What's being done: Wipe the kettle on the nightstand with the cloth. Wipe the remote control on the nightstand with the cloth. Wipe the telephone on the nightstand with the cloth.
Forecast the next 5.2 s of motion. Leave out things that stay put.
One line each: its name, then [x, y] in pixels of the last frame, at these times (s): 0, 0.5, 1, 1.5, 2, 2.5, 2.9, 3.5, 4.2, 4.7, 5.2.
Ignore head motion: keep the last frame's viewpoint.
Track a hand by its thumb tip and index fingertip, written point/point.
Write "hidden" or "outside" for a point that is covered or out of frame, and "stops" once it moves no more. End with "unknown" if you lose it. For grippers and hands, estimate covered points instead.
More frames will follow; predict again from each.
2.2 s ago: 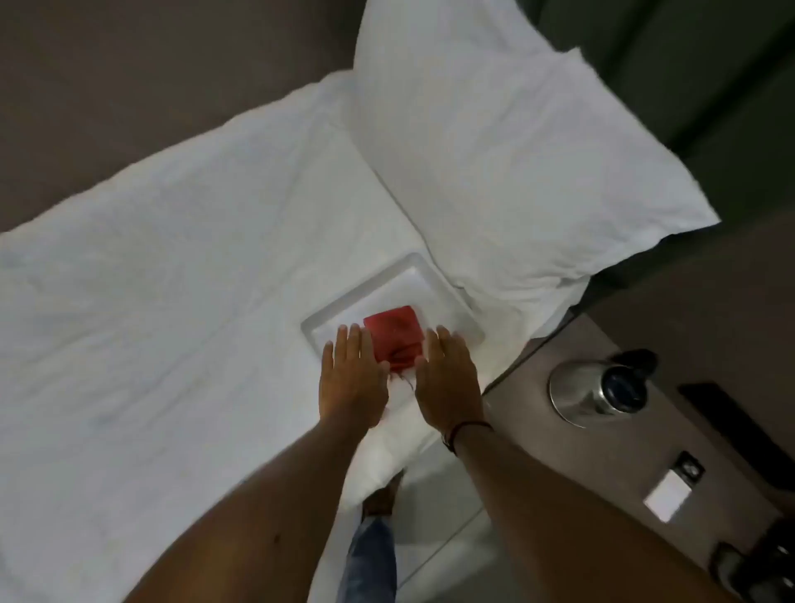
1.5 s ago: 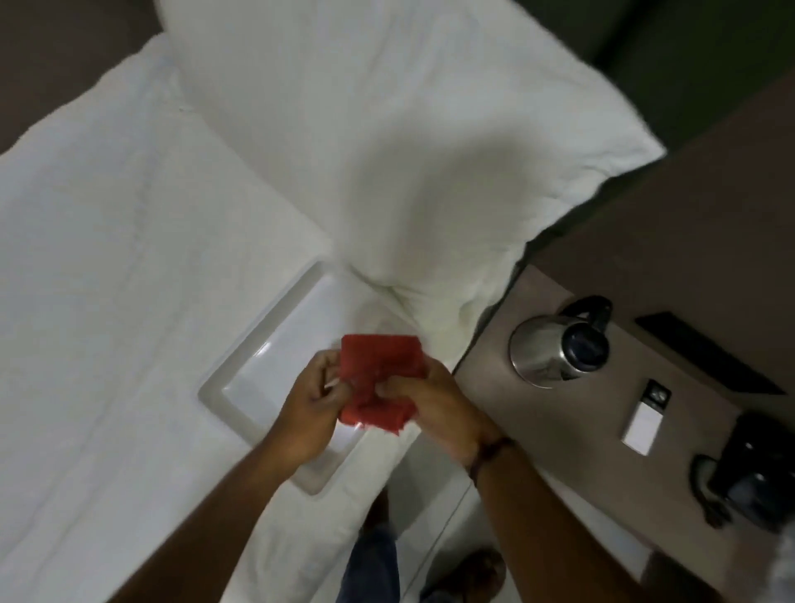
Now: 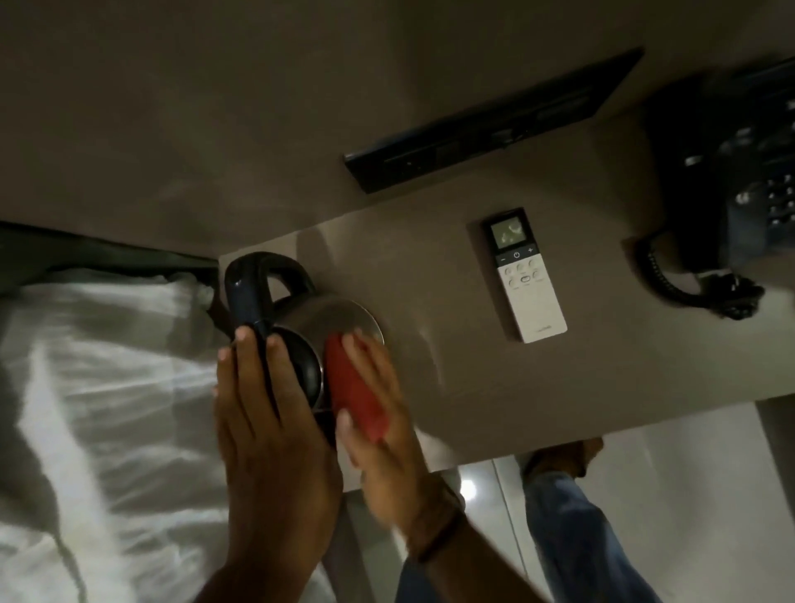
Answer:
red cloth: [354, 387] [377, 317] [409, 409] [407, 415] [548, 214] [535, 287] [527, 280] [553, 328] outside outside [747, 227]
left hand: [318, 409]/[266, 340] [332, 421]/[267, 341] [329, 420]/[265, 344] [328, 418]/[261, 345] [594, 322]/[485, 277] [561, 324]/[481, 286] [559, 330]/[488, 286] [548, 321]/[483, 289] outside/[682, 172] outside/[651, 225] [755, 267]/[663, 229]
right hand: [333, 405]/[341, 338] [364, 319]/[363, 300] [402, 389]/[410, 367] [407, 400]/[413, 384] [554, 239]/[543, 185] [545, 307]/[515, 268] [503, 312]/[490, 266] [550, 353]/[524, 305] outside outside [731, 260]/[701, 201]

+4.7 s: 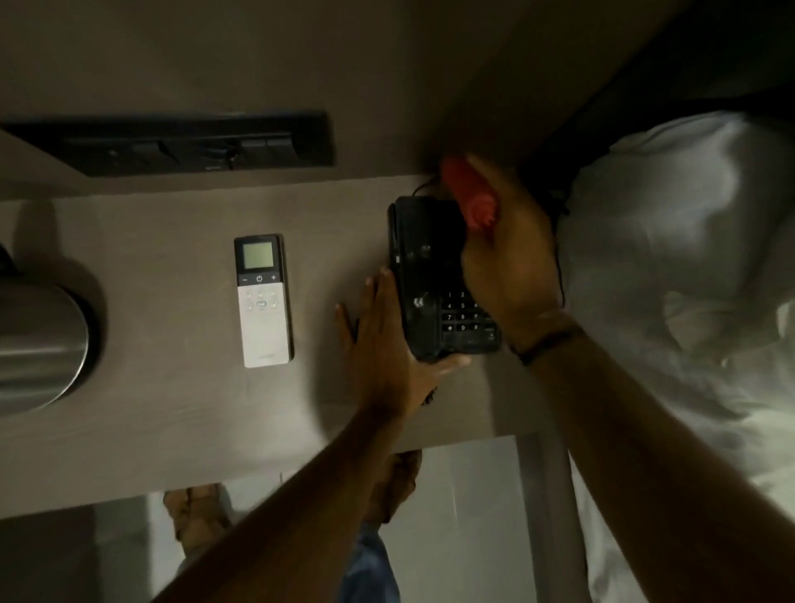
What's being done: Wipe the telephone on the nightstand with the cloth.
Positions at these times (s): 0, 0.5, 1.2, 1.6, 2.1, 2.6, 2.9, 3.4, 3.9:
red cloth: [470, 193] [407, 288] [439, 387] [475, 194] [477, 232] [475, 294] [461, 303] [484, 275] [472, 267]
left hand: [472, 353]/[383, 275] [445, 326]/[392, 280] [431, 332]/[377, 282] [458, 347]/[378, 281] stops
right hand: [471, 227]/[470, 163] [398, 314]/[393, 259] [433, 421]/[429, 368] [483, 228]/[474, 163] [489, 262]/[483, 205] [484, 309]/[470, 265] [465, 313]/[454, 275] [494, 268]/[484, 278] [484, 258]/[472, 257]

